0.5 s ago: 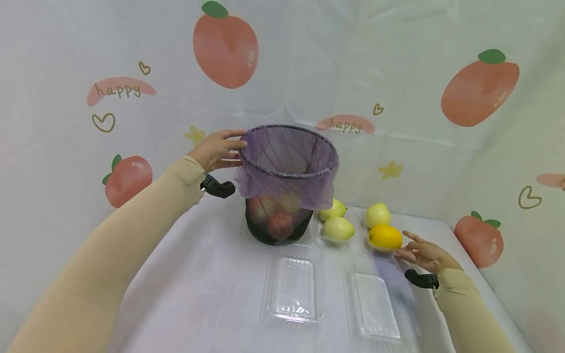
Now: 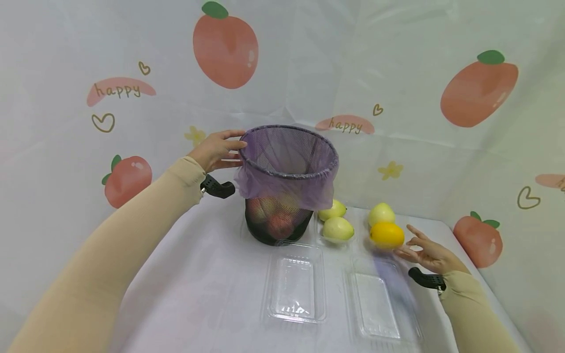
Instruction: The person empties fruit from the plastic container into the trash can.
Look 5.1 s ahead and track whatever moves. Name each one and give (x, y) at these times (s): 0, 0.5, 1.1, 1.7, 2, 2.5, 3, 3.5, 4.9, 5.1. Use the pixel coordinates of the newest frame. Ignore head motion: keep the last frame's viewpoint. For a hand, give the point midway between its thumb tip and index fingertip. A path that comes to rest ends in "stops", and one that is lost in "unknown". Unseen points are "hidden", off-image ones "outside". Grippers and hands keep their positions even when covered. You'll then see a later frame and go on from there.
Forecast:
clear plastic container: hidden (388, 224) (388, 196) (376, 163) (366, 148) (362, 132) (357, 127) (352, 124) (344, 119) (343, 119)
pale yellow-green pear: hidden (385, 206) (384, 174) (372, 138) (361, 124) (357, 109) (353, 105) (346, 103) (337, 100) (335, 101)
orange-yellow lemon: hidden (390, 225) (388, 198) (373, 165) (363, 153) (357, 138) (353, 134) (348, 133) (342, 131) (340, 132)

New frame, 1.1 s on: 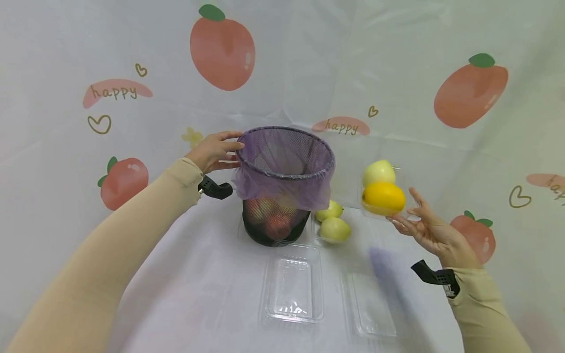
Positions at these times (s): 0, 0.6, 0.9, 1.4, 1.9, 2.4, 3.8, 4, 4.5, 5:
clear plastic container: (384, 196) (372, 164) (362, 149) (358, 133) (353, 128) (348, 125) (341, 120) (339, 120) (335, 120) (339, 109)
pale yellow-green pear: (380, 175) (367, 139) (357, 125) (352, 110) (349, 106) (342, 105) (333, 101) (331, 102) (327, 105) (285, 185)
orange-yellow lemon: (384, 198) (368, 166) (359, 154) (353, 139) (349, 135) (345, 134) (338, 132) (336, 133) (334, 133) (284, 204)
right hand: (409, 199) (397, 163) (387, 148) (380, 129) (371, 121) (366, 118) (352, 113) (350, 115) (347, 116) (353, 106)

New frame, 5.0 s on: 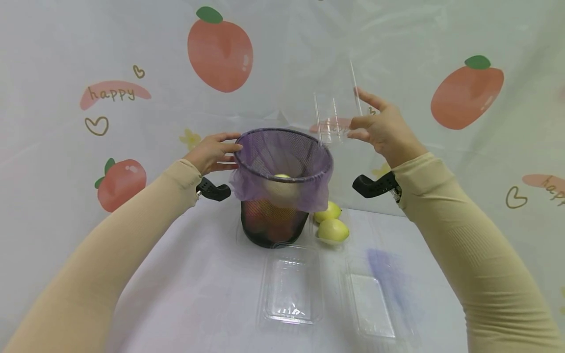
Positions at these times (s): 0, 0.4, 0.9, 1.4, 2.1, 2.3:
clear plastic container: (336, 110) (343, 114) (369, 124) (393, 162) (389, 221) (386, 228)
right hand: (350, 107) (361, 111) (394, 132) (420, 171) (418, 222) (412, 228)

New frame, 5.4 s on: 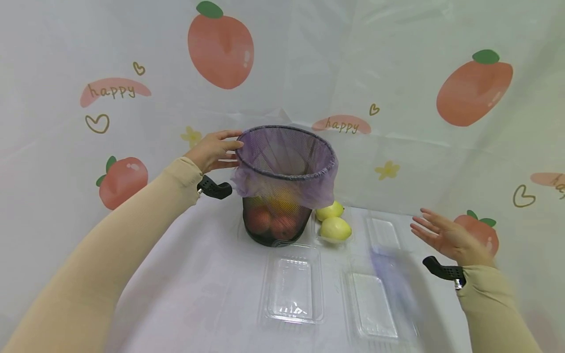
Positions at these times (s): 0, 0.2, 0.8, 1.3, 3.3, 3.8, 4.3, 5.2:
clear plastic container: (335, 228) (335, 228) (335, 228) (335, 228) hidden hidden (368, 206) (385, 158)
pale yellow lemon: (335, 229) (335, 229) (335, 229) (335, 229) hidden hidden (366, 208) (379, 160)
pale yellow lemon: (329, 210) (329, 210) (329, 210) (329, 210) hidden hidden (365, 188) (384, 138)
right hand: (420, 213) (406, 213) (359, 225) (352, 232) unknown

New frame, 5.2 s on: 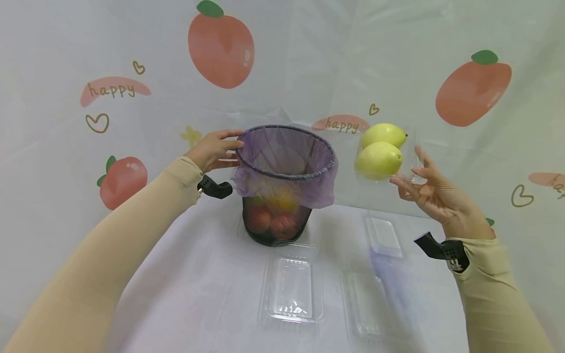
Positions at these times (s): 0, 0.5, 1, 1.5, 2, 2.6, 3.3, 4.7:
clear plastic container: (385, 158) (372, 137) (361, 127) (354, 124) (345, 122) (339, 119) (336, 116) (349, 129)
pale yellow lemon: (379, 160) (364, 141) (351, 132) (346, 132) (339, 134) (336, 135) (333, 133) hidden
pale yellow lemon: (384, 138) (371, 118) (360, 108) (354, 107) (344, 106) (338, 105) (334, 102) hidden
right hand: (413, 159) (400, 133) (384, 117) (370, 113) (358, 112) (350, 113) (345, 112) (374, 127)

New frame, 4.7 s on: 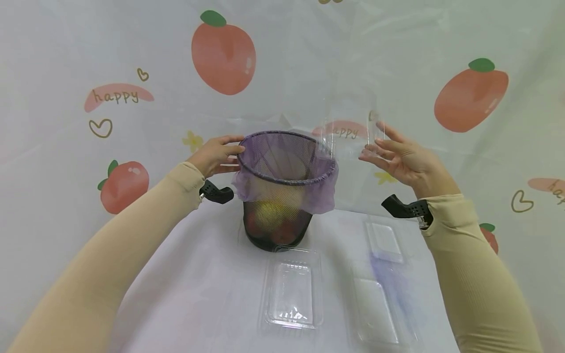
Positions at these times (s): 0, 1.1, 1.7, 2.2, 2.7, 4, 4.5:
clear plastic container: (350, 133) (381, 176) (351, 216) (339, 228) (336, 232) stops
right hand: (375, 131) (402, 187) (368, 216) (357, 226) (357, 229) (354, 240) (356, 239)

